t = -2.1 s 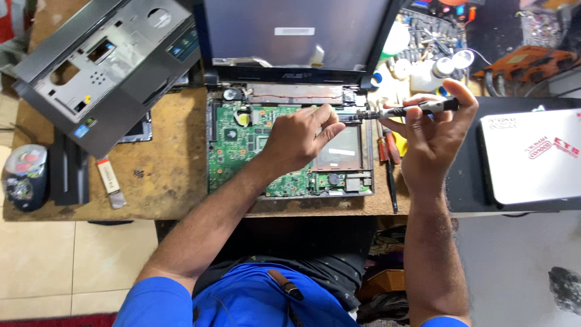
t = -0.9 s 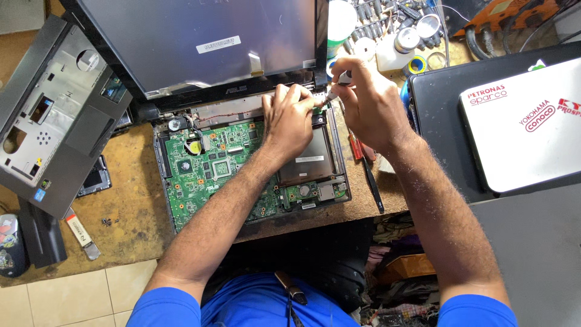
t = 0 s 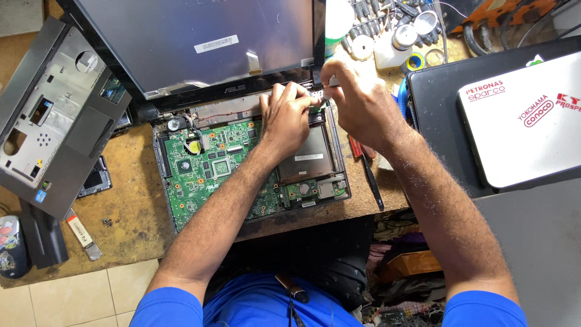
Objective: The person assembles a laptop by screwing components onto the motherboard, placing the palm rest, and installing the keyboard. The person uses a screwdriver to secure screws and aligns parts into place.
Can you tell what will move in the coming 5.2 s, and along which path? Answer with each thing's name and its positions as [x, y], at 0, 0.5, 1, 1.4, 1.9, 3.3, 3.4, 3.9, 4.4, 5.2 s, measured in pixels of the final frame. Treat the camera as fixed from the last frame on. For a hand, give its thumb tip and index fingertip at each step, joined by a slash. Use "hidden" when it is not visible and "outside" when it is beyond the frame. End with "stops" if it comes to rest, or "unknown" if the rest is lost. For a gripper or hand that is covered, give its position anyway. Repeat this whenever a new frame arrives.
black and silver precision screwdriver: [331, 84] [335, 83] [326, 83] [322, 77] [319, 79] [325, 80] [325, 89] [328, 95] [332, 86] [354, 171]
left hand: [303, 108]/[318, 107] [341, 94]/[332, 89] [339, 97]/[329, 85] [324, 98]/[325, 89] [323, 95]/[326, 87] [290, 156]/[289, 137] [259, 173]/[260, 160] [194, 204]/[194, 190] [191, 203]/[194, 191] [189, 202]/[190, 196]
right hand: [333, 90]/[328, 83] [309, 99]/[339, 76] [338, 84]/[331, 76] [327, 88]/[321, 62] [336, 89]/[324, 69] [337, 91]/[306, 68] [310, 79]/[329, 75] [324, 92]/[321, 77] [326, 86]/[332, 78] [346, 187]/[352, 161]

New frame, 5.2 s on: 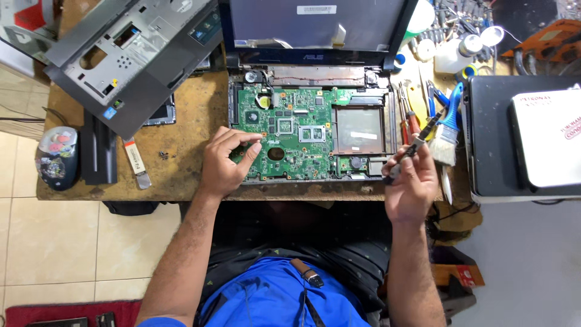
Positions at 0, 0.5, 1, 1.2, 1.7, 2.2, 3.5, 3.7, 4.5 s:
black and silver precision screwdriver: [417, 145] [392, 135] [396, 135] [399, 134] [408, 140] [426, 154] [382, 156] [373, 158] [410, 173]
gray laptop palm rest: [136, 53] [136, 53] [136, 53] [136, 53] [136, 53] [136, 53] [136, 53] [150, 45] [31, 48]
left hand: [262, 143]/[263, 137] [263, 141]/[264, 136] [261, 139]/[263, 135] [261, 139]/[263, 135] [260, 138]/[263, 136] [262, 137]/[264, 135] [161, 115]/[167, 110] [140, 108]/[155, 106] [50, 124]/[93, 142]
right hand: [407, 159]/[414, 138] [386, 141]/[386, 129] [400, 137]/[391, 129] [403, 135]/[394, 127] [408, 142]/[402, 136] [424, 158]/[421, 149] [380, 161]/[381, 151] [373, 166]/[374, 156] [407, 177]/[408, 170]

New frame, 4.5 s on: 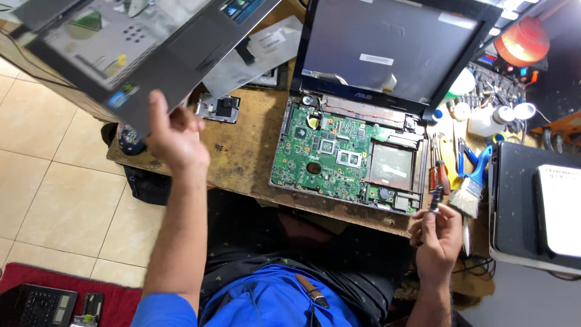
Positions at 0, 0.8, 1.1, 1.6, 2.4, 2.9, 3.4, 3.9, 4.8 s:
black and silver precision screwdriver: [432, 211] [462, 210] [450, 207] [445, 199] [430, 197] [429, 197] [369, 162] [383, 135] [380, 224]
gray laptop palm rest: [150, 41] [360, 156] [356, 158] [354, 151] stops
left hand: [156, 97]/[180, 118] [271, 171]/[280, 180] [280, 173]/[274, 159] [280, 164]/[273, 149] [281, 168]/[276, 145] [299, 155]/[290, 123] [315, 152]/[305, 121] [340, 135]/[329, 107] [307, 195]/[321, 178]
right hand: [429, 214]/[431, 208] [437, 205]/[442, 197] [427, 205]/[433, 196] [428, 193]/[434, 182] [420, 196]/[433, 184] [415, 185]/[429, 176] [370, 160]/[371, 139] [383, 133]/[384, 114] [367, 210]/[373, 198]

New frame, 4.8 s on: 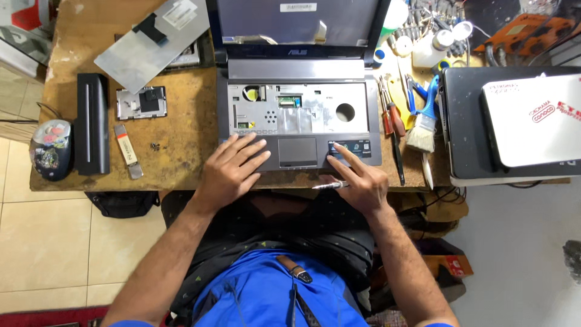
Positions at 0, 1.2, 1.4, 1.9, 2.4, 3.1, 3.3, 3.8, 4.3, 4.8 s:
black and silver precision screwdriver: [340, 184] [371, 183] [375, 182] [377, 148] [294, 89] [367, 94] [363, 121] [347, 124] [223, 131] [197, 124]
left hand: [263, 174]/[270, 154] [250, 175]/[251, 160] [234, 173]/[233, 168] [235, 124]/[226, 106] [232, 86]/[231, 88] [251, 94]/[240, 75] [255, 131]/[232, 98] [246, 130]/[227, 99] [235, 136]/[236, 142] [206, 120]/[191, 132]
right hand: [326, 174]/[327, 161] [371, 166]/[367, 161] [374, 170]/[369, 164] [384, 147]/[368, 131] [310, 88]/[295, 73] [361, 97]/[359, 71] [368, 116]/[364, 98] [335, 119]/[340, 113] [228, 160]/[225, 128] [306, 136]/[314, 108]

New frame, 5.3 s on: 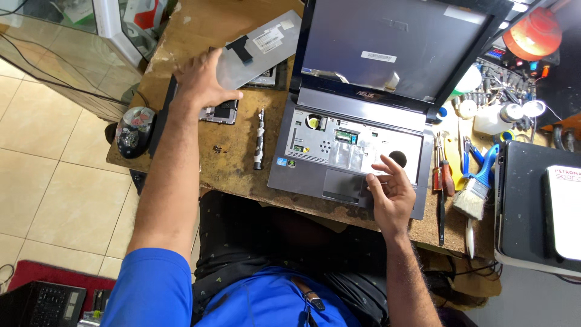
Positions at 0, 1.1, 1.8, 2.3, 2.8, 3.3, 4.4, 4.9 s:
laptop keyboard with silver backing: [254, 53] [348, 178] [345, 186] [344, 184] [345, 180] [346, 181] [351, 181] [352, 181]
left hand: [242, 96]/[220, 47] [312, 202]/[328, 156] [340, 159]/[336, 158] [341, 172]/[341, 158] [342, 156]/[339, 155] stops
right hand: [370, 175]/[381, 158] [355, 166]/[357, 152] [349, 152]/[350, 148] [351, 157]/[348, 154] [349, 152]/[349, 147] stops

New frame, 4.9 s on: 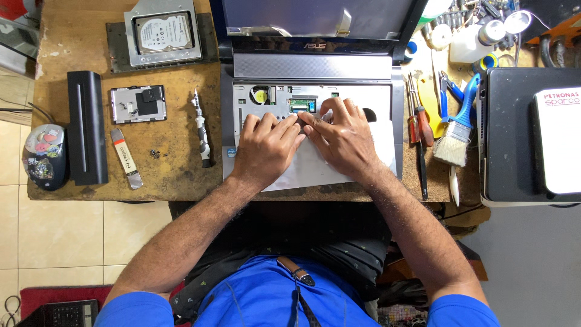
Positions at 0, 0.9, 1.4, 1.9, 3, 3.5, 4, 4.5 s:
laptop keyboard with silver backing: [313, 159] [310, 157] [307, 156] [312, 155] [311, 157] [306, 133] [307, 113] [308, 112]
left hand: [303, 134]/[296, 129] [299, 131]/[293, 128] [298, 129]/[295, 125] [294, 127]/[291, 129] [299, 129]/[297, 124] [210, 102]/[250, 90] [255, 120]/[244, 80] [237, 116]/[243, 79]
right hand: [306, 127]/[299, 115] [304, 127]/[304, 119] [304, 125]/[303, 115] [306, 109]/[307, 106] [311, 111]/[304, 98] [362, 135]/[353, 124] [348, 122]/[357, 76] [360, 94]/[368, 82]

